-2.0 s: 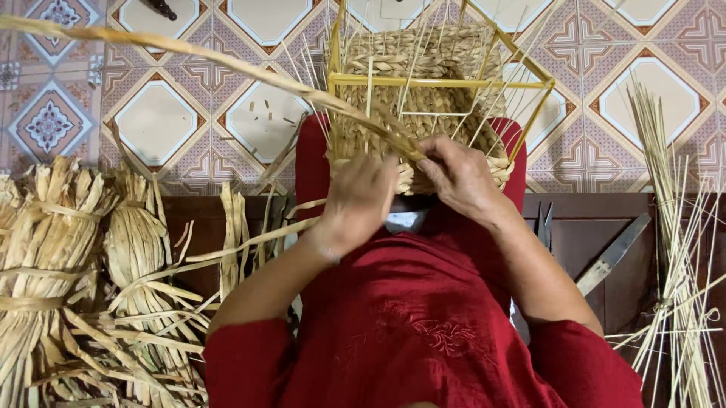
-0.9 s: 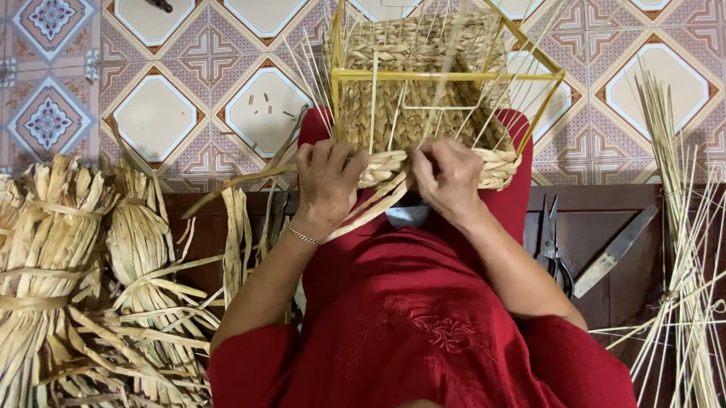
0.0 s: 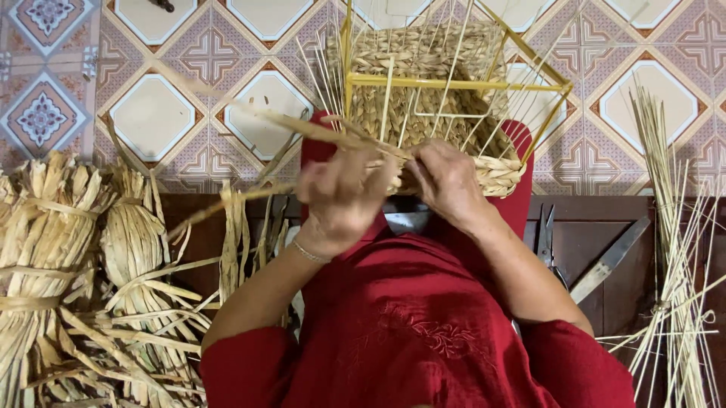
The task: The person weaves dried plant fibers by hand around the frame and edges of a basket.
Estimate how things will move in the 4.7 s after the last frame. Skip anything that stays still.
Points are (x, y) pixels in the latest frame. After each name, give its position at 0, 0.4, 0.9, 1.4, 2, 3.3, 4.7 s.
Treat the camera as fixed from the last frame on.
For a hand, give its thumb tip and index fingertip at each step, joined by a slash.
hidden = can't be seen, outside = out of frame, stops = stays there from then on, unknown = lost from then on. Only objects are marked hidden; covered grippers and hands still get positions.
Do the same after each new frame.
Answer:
tan dried fiber strand: (301, 125) (369, 69) (320, 141) (361, 223) (361, 153) (348, 214) (335, 187)
pale dried fiber strand: (238, 198) (247, 202) (256, 205) (264, 208) (255, 211) (367, 162) (359, 114)
left hand: (381, 157)/(389, 155) (391, 150)/(389, 158) (405, 188)/(404, 171) (367, 177)/(356, 168) (342, 146)/(348, 147) (357, 164)/(350, 160) (356, 143)/(368, 118)
right hand: (405, 161)/(409, 158) (416, 160)/(417, 156) (402, 153)/(401, 152) (404, 142)/(414, 142) (393, 166)/(391, 154) (395, 142)/(400, 140) (378, 145)/(373, 139)

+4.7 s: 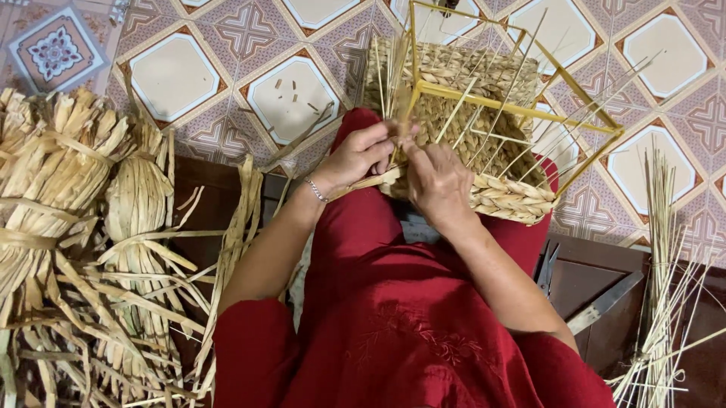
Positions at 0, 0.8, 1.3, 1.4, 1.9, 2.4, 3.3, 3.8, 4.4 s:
woven basket with yellow frame: (471, 122) (464, 113) (438, 116) (435, 113) (434, 110) (439, 109) (469, 115) stops
tan dried fiber strand: (361, 185) (370, 184) (340, 212) (342, 214) (338, 208) (342, 206) (370, 203) (396, 190) hidden
pale dried fiber strand: (403, 119) (321, 120) (334, 144) (330, 141) (331, 139) (337, 138) (342, 134) (364, 141) (391, 141)
long dried fiber strand: hidden hidden hidden hidden hidden (240, 171) (283, 149) (293, 153) (281, 149)
left hand: (390, 146)/(405, 124) (342, 119)/(356, 134) (263, 146)/(261, 145) (277, 164)/(270, 162) (282, 176)/(276, 176) (263, 179)/(256, 169) (400, 158)/(402, 157) (396, 201)/(396, 165) (397, 143)/(390, 133)
right hand: (413, 152)/(409, 146) (388, 142)/(401, 134) (410, 141)/(417, 144) (414, 143)/(421, 147) (409, 149)/(414, 139) (412, 157)/(412, 136) (423, 158)/(422, 146) (433, 165)/(422, 161) (410, 163)/(422, 151)

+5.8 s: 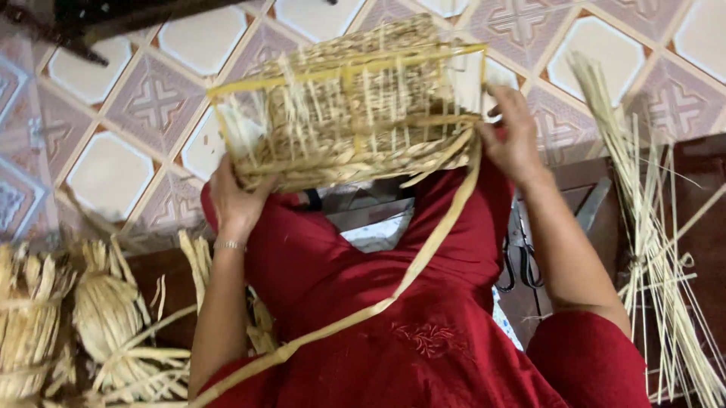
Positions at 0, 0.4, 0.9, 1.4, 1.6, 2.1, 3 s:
pale dried fiber strand: (437, 162) (429, 175) (428, 177) (442, 182) (441, 182) (440, 150) (415, 180)
long dried fiber strand: (391, 300) (381, 301) (380, 308) (375, 302) (376, 305) (305, 206) (319, 138)
left hand: (275, 177)/(228, 149) (347, 176)/(346, 169) (449, 133)/(457, 129) (441, 156)/(447, 138) (427, 157)/(428, 151) (449, 184)/(453, 173) (416, 167)/(423, 159)
right hand: (479, 121)/(489, 89) (465, 137)/(463, 126) (461, 135)/(462, 131) (462, 141)/(461, 138) (459, 141)/(463, 136) (458, 128)/(452, 122) (455, 138)/(446, 136)

